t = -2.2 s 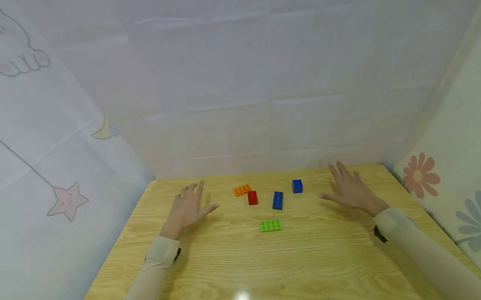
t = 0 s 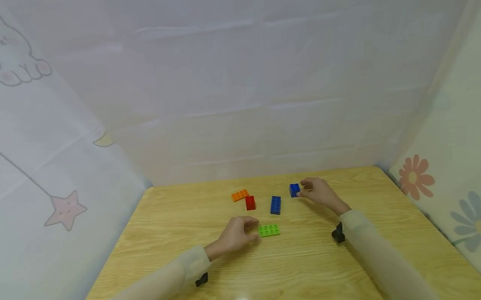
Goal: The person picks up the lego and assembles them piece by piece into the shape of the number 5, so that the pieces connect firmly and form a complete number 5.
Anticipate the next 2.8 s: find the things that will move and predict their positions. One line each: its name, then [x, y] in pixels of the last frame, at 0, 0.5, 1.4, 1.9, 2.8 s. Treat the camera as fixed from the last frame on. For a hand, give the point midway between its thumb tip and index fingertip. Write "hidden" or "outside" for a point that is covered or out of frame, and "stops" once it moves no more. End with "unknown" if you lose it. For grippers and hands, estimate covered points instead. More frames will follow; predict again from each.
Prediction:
right hand: [293, 188] [290, 188] [290, 189] [289, 189] [285, 195]

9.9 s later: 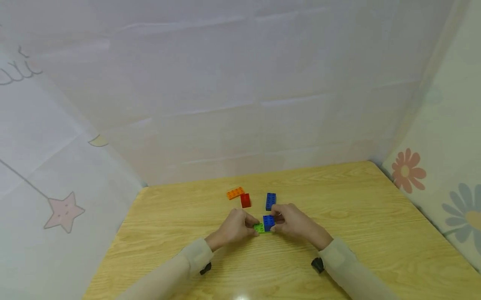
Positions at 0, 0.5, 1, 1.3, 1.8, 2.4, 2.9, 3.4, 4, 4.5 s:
right hand: [265, 225] [264, 224] [263, 219] [262, 220] [262, 221] [262, 222] [262, 221] [265, 211] [269, 195] [269, 195]

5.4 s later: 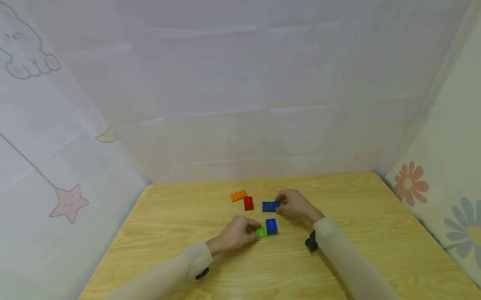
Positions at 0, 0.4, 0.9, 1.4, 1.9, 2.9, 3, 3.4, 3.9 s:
long blue lego brick: [271, 207] [271, 207] [272, 207] [271, 204] [270, 200] [267, 216] [266, 219] stops
right hand: [269, 206] [269, 208] [270, 208] [269, 204] [270, 201] [266, 216] [266, 218] stops

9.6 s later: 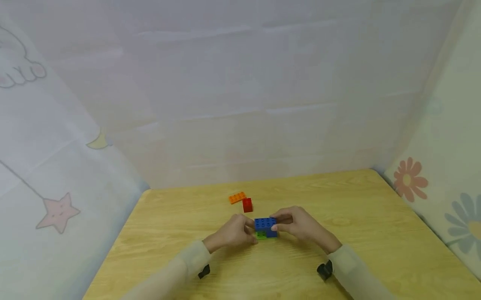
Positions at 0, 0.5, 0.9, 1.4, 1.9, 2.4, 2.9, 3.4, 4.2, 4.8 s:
left hand: [254, 237] [243, 218] [237, 204] [237, 200] [239, 202] [242, 203] [242, 205] [242, 204] [247, 205] [249, 208]

